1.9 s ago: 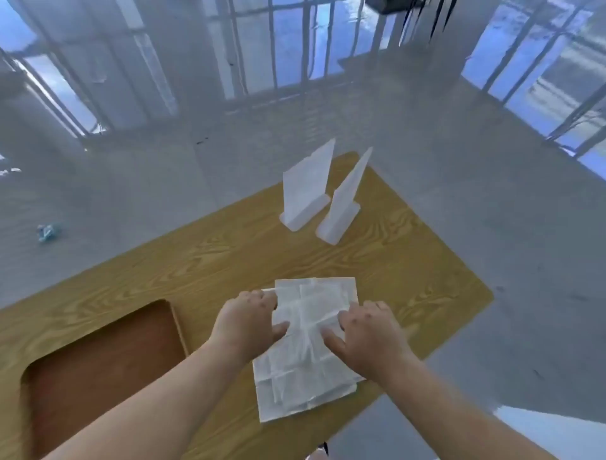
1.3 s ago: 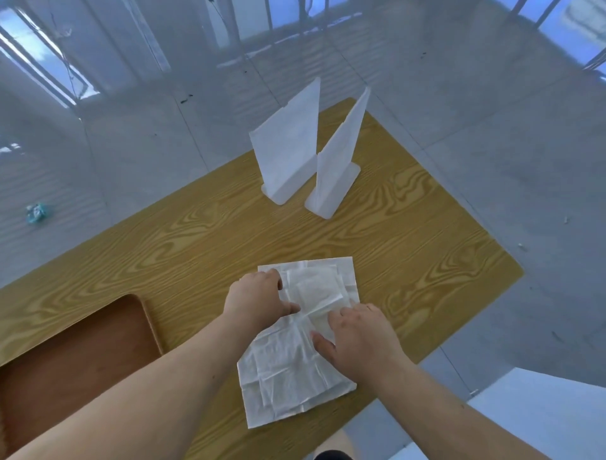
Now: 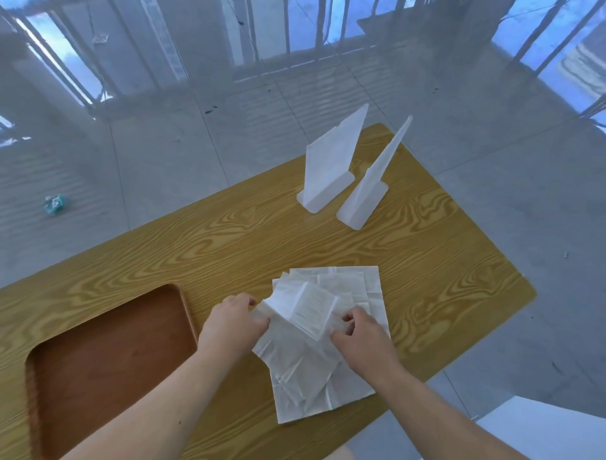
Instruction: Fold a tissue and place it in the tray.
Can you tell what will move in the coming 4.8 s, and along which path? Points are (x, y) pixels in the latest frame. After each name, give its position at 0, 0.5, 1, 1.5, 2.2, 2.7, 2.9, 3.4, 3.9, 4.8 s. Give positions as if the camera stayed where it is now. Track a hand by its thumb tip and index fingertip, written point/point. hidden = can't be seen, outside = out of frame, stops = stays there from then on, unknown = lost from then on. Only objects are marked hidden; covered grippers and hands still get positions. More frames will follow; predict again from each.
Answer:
white paper tissue: (301, 324) (299, 319) (302, 313) (301, 294) (124, 332) (55, 353) (80, 345) (86, 339) (70, 322) (62, 341)
left hand: (263, 313)/(251, 298) (280, 283)/(266, 276) (293, 275)/(283, 277) (253, 247)/(247, 253) (84, 287)/(123, 281) outside/(57, 318) (20, 349)/(71, 337) (48, 359)/(41, 331) (25, 335)/(15, 344) (4, 347)/(10, 346)
right hand: (333, 329)/(343, 317) (327, 329)/(326, 315) (327, 323)/(324, 312) (323, 264)/(322, 268) (152, 281)/(149, 278) (96, 309)/(92, 307) (101, 295)/(107, 289) (139, 304)/(132, 255) (145, 290)/(148, 289) (85, 332)/(78, 326)

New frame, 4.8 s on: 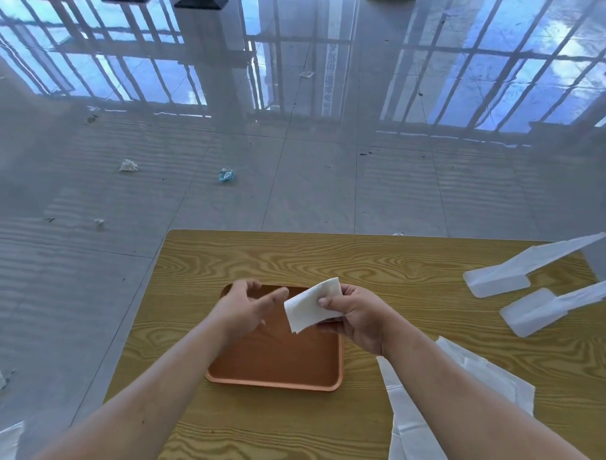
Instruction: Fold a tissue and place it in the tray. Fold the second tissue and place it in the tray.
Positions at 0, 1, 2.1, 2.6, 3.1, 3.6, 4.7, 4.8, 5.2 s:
white paper tissue: (312, 304) (307, 291) (286, 304) (284, 322) (283, 323) (286, 328) stops
white paper tissue: (421, 410) (421, 410) (421, 410) (421, 410) (421, 410) (421, 410) (448, 356) (443, 340) (390, 315)
left hand: (289, 289)/(260, 283) (293, 287)/(290, 284) (260, 296)/(276, 295) (269, 329)/(269, 316) (282, 357)/(284, 328) (389, 360)/(375, 343) (462, 330)/(461, 338) (450, 313)/(446, 319) (384, 293)/(382, 297)
right hand: (318, 304)/(312, 296) (315, 294)/(332, 248) (303, 300)/(289, 292) (304, 326)/(300, 305) (306, 353)/(296, 327) (434, 399)/(430, 377) (514, 379)/(484, 383) (512, 370)/(471, 367) (436, 333)/(426, 328)

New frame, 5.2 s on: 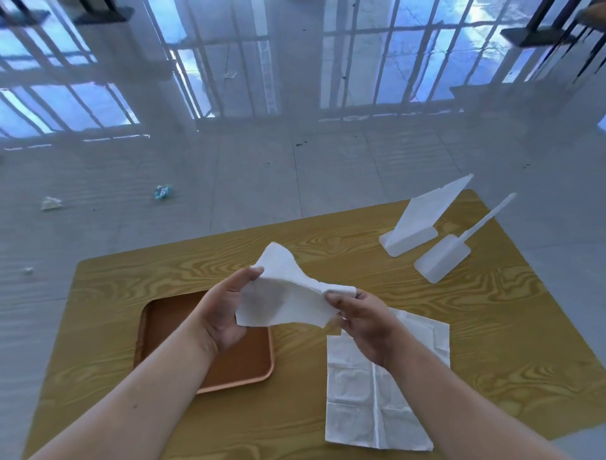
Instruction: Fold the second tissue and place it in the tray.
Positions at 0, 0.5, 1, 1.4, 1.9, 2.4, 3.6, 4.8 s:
white paper tissue: (287, 292) (261, 293) (260, 298) (253, 307) (243, 306) (245, 300) (211, 304) (204, 326)
left hand: (267, 272)/(278, 277) (231, 288)/(215, 259) (227, 298)/(224, 293) (223, 274)/(218, 275) (228, 262)/(222, 250) (214, 281)/(225, 299) (200, 284)/(206, 280) (192, 343)/(197, 313)
right hand: (324, 298)/(318, 296) (301, 278)/(323, 244) (310, 276)/(302, 279) (298, 306)/(295, 306) (268, 304)/(264, 311) (252, 295)/(273, 258) (229, 295)/(225, 294) (219, 335)/(216, 309)

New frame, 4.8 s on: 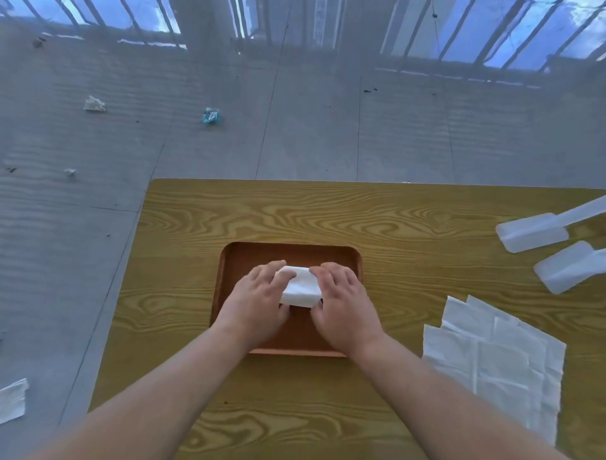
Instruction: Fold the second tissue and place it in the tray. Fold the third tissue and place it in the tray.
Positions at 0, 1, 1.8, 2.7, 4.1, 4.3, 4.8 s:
white paper tissue: (300, 286) (327, 294) stops
white paper tissue: (473, 372) (473, 372) (477, 395) (561, 364) (408, 290) (416, 280) (420, 287)
left hand: (287, 303)/(292, 270) (475, 353)/(467, 332) (495, 354)/(484, 331) (550, 319)/(565, 335) (370, 268)/(365, 263) (374, 259)/(370, 260) (412, 264)/(404, 255)
right hand: (320, 302)/(315, 271) (517, 401)/(501, 385) (526, 414)/(509, 385) (601, 376)/(563, 376) (460, 284)/(450, 279) (458, 292)/(455, 296) (439, 307)/(432, 300)

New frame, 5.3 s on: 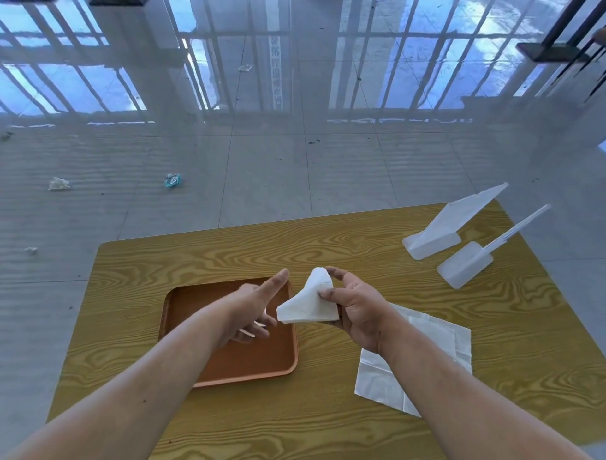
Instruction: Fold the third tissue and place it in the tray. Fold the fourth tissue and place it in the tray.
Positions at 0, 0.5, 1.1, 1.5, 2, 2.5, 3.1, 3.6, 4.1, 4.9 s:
white paper tissue: (311, 301) (300, 293) (298, 293) (294, 292) (291, 288) (257, 292) (234, 317) stops
left hand: (288, 266)/(270, 290) (289, 285)/(280, 266) (291, 278)/(287, 264) (290, 288)/(287, 269) (279, 273)/(276, 277) (236, 293)/(245, 286) (214, 319)/(216, 306) (236, 346)/(235, 318) (352, 335)/(347, 316) (415, 332)/(400, 315)
right hand: (318, 294)/(321, 275) (312, 290)/(328, 249) (311, 283)/(311, 248) (315, 283)/(313, 266) (307, 275)/(303, 277) (273, 289)/(259, 280) (250, 316)/(246, 296) (249, 344)/(243, 320) (380, 357)/(371, 334) (439, 387)/(426, 360)

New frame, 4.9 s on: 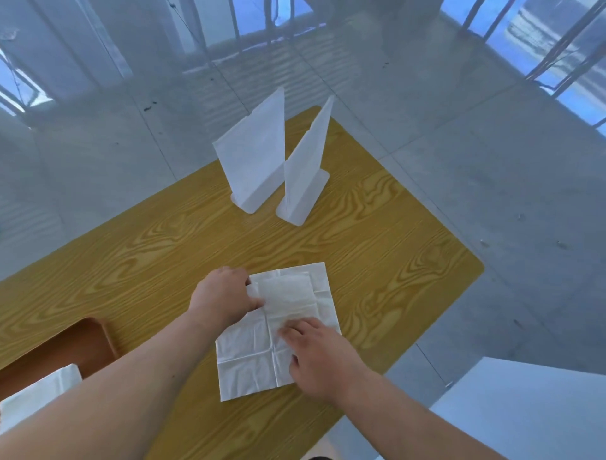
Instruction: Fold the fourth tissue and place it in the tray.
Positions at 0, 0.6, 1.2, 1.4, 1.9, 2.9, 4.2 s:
white paper tissue: (268, 334) (217, 312) outside outside (4, 374) outside outside
left hand: (264, 298)/(247, 286) (193, 281)/(217, 284) outside outside outside outside outside
right hand: (294, 350)/(281, 323) (274, 301)/(288, 306) (35, 334)/(8, 336) (20, 352)/(14, 345) (81, 333)/(32, 340) (11, 388)/outside (7, 351)/(1, 360)

